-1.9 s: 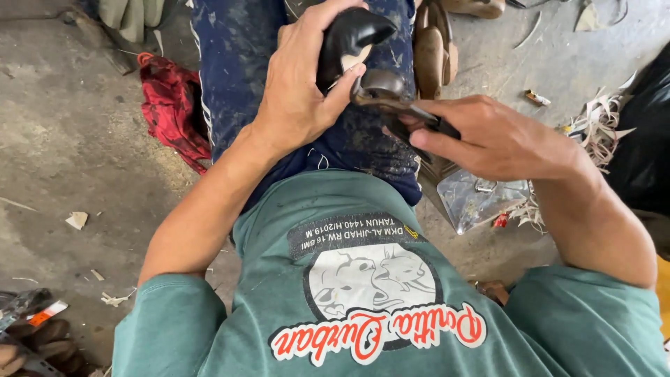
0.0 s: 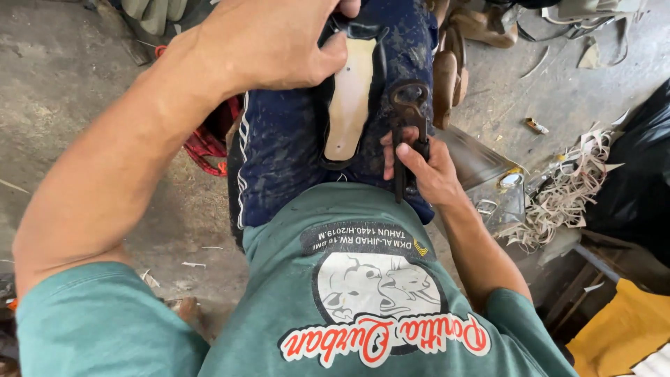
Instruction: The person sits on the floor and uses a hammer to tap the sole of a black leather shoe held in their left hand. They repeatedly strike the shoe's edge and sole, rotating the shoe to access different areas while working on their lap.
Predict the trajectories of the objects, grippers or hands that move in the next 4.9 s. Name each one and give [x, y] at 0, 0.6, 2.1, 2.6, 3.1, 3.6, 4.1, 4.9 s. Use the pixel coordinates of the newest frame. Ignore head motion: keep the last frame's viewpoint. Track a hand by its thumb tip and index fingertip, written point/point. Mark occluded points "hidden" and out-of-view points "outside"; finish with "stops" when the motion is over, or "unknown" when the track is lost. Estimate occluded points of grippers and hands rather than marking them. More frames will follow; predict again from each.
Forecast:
black leather shoe: hidden [353, 84] [338, 125] [357, 130] [339, 127] [316, 103] [349, 122] [317, 117]
metal pincers with black handles: [410, 131] [415, 124] [366, 187] [400, 210] [375, 190] [352, 172] [392, 204] [350, 187]
right hand: [398, 147]/[382, 145] [400, 149]/[392, 144] [375, 224]/[359, 183] [410, 255]/[370, 229] [376, 225]/[361, 196] [352, 199]/[351, 171] [401, 242]/[368, 251] [350, 208]/[348, 190]

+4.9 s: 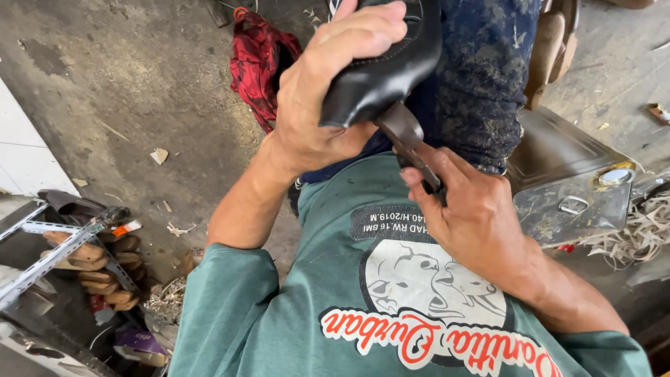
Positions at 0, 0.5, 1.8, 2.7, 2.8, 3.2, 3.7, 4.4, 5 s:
black leather shoe: [387, 54] [371, 66] [396, 52] [394, 58] [387, 53] [397, 56] [401, 68] [384, 61] [379, 62]
metal pincers with black handles: [412, 150] [385, 154] [418, 113] [412, 114] [403, 109] [412, 114] [404, 129] [390, 130] [380, 125]
left hand: [382, 98]/[376, 45] [345, 110]/[353, 63] [370, 91]/[368, 30] [368, 89]/[364, 38] [358, 83]/[351, 32] [369, 88]/[361, 34] [383, 103]/[374, 49] [365, 92]/[354, 39] [355, 88]/[342, 54]
right hand: [411, 173]/[410, 154] [399, 167]/[394, 142] [472, 143]/[443, 104] [426, 140]/[413, 120] [417, 130]/[417, 143] [434, 128]/[430, 108] [437, 154]/[439, 126] [413, 147]/[412, 121] [386, 138]/[387, 127]

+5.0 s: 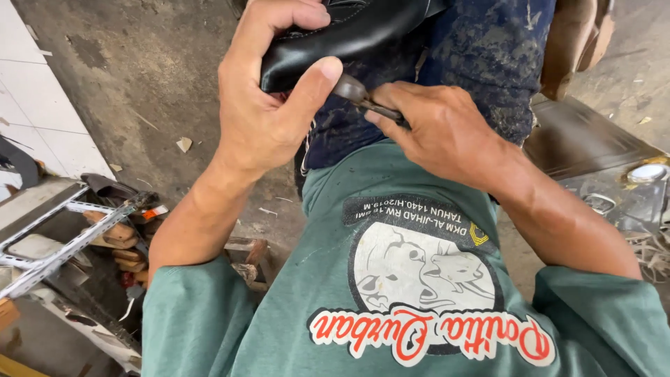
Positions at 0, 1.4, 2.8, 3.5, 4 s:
black leather shoe: [351, 31] [397, 38] [415, 25] [404, 20] [383, 31]
metal pincers with black handles: [372, 105] [455, 140] stops
hammer with wooden handle: hidden outside [539, 26] [470, 20] outside
left hand: [327, 59]/[314, 24] [389, 35]/[383, 9] [399, 28]/outside [395, 21]/outside [372, 29]/outside
right hand: [376, 118]/[379, 107] outside [452, 43]/[464, 47] [435, 36]/[460, 35] outside

